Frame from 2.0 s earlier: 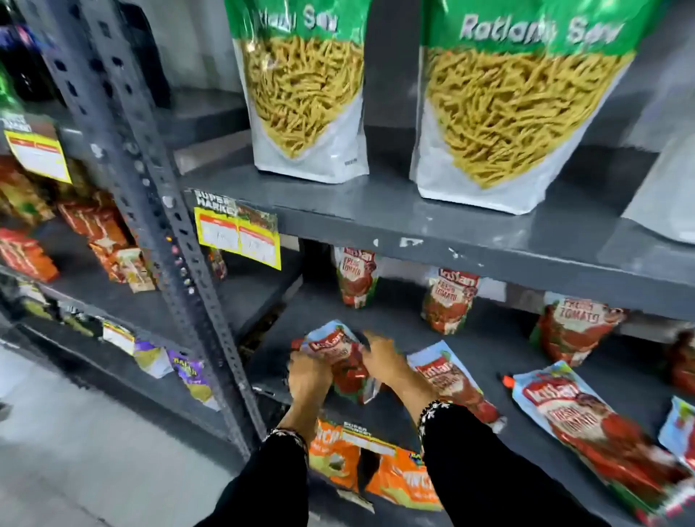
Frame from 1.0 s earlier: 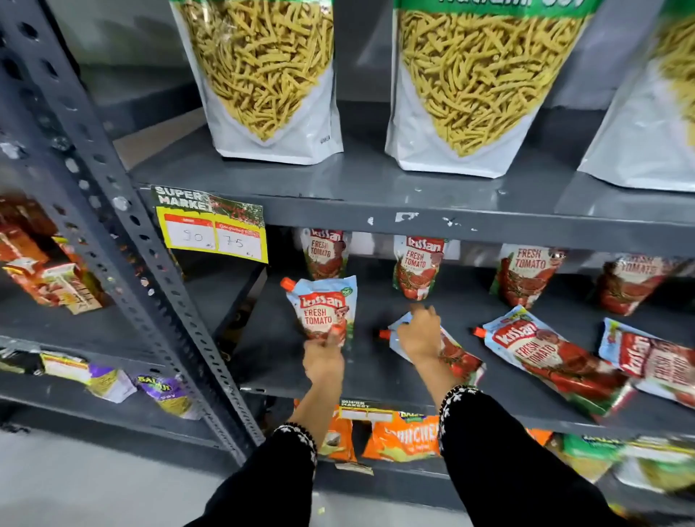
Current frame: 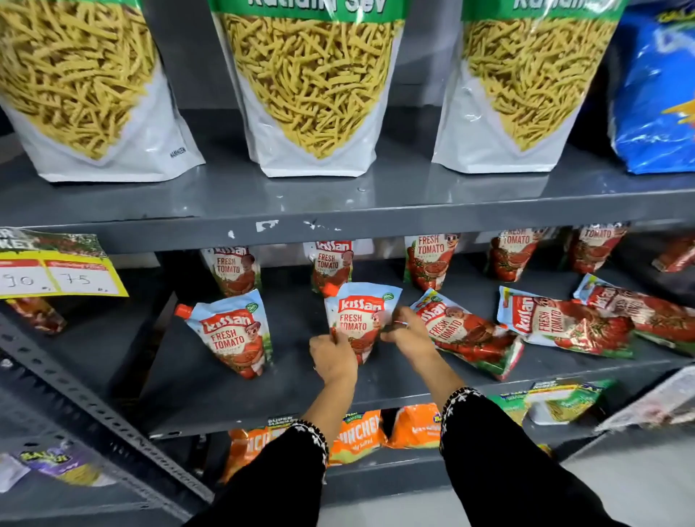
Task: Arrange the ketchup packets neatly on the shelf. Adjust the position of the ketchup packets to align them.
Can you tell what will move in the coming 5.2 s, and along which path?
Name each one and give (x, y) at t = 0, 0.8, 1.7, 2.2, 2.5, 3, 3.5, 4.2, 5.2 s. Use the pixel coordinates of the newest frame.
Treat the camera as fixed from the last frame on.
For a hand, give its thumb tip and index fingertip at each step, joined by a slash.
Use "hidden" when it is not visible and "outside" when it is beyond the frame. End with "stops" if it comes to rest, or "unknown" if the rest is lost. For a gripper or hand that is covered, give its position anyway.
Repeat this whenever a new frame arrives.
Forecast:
small Kissan ketchup pouch: (361, 318) (343, 325) stops
large Kissan ketchup pouch: (467, 334) (461, 331) (472, 305) stops
large Kissan ketchup pouch: (565, 323) (565, 323) (548, 322) (551, 323) (581, 290) (605, 295) stops
large Kissan ketchup pouch: (641, 313) (641, 313) (641, 313) (641, 313) (641, 313) (641, 313) (625, 316) (637, 300) (666, 287)
left hand: (339, 329)/(331, 341) (426, 332)/(417, 340) (504, 325)/(502, 342) (535, 334)/(526, 341) (550, 287)/(557, 292) (572, 275)/(563, 276) (626, 316)/(619, 324) (635, 303)/(625, 307) (662, 294)/(638, 293)
right hand: (382, 341)/(382, 317) (494, 323)/(496, 330) (567, 302)/(557, 296) (582, 300)/(576, 303) (608, 303)/(605, 299) (620, 328)/(626, 317) (669, 300)/(664, 290) (687, 297)/(671, 297) (667, 314)/(666, 301)

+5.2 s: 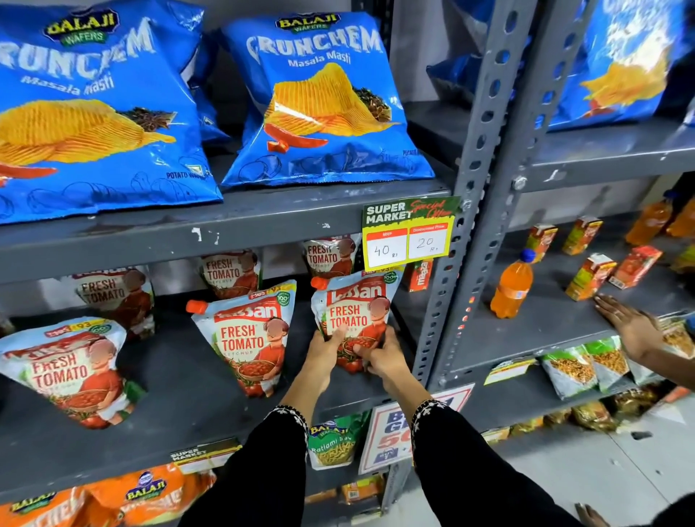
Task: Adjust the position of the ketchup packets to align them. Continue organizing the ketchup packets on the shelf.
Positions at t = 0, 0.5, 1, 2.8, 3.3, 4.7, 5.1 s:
large Kissan ketchup pouch: (74, 369) (74, 369) (74, 369) (74, 369) (74, 369) (66, 379) (62, 381)
large Kissan ketchup pouch: (250, 338) (250, 338) (253, 338) (229, 342) (238, 340) (255, 342) (255, 342)
left hand: (344, 327)/(340, 325) (332, 338)/(321, 349) (231, 360)/(211, 366) (197, 342)/(207, 345) (153, 369)/(172, 387) (28, 362)/(76, 380) (25, 365)/(72, 384)
right hand: (353, 348)/(369, 331) (352, 349)/(384, 334) (278, 359)/(312, 346) (243, 351)/(241, 353) (225, 369)/(249, 372) (101, 358)/(116, 377) (98, 365)/(129, 378)

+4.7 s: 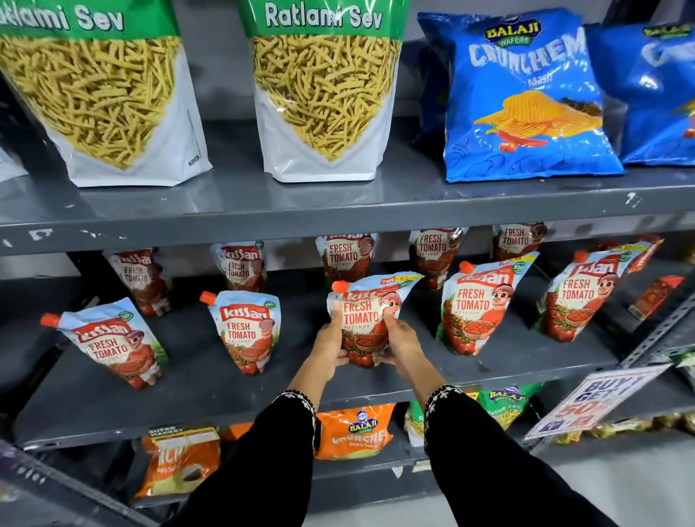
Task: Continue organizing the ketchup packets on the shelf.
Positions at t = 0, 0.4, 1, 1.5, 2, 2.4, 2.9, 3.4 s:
small Kissan ketchup pouch: (114, 343) (114, 343) (114, 343) (114, 343) (114, 343) (114, 343) (128, 338) (127, 341)
left hand: (338, 301)/(343, 323) (337, 303)/(343, 325) (237, 336)/(242, 355) (215, 314)/(240, 324) (204, 316)/(225, 323) (194, 320)/(211, 330) (103, 353)/(130, 371) (59, 337)/(116, 341)
right hand: (386, 304)/(380, 323) (385, 309)/(385, 325) (325, 344)/(335, 352) (267, 318)/(257, 327) (257, 322)/(249, 332) (266, 329)/(273, 344) (186, 350)/(203, 363) (146, 332)/(136, 339)

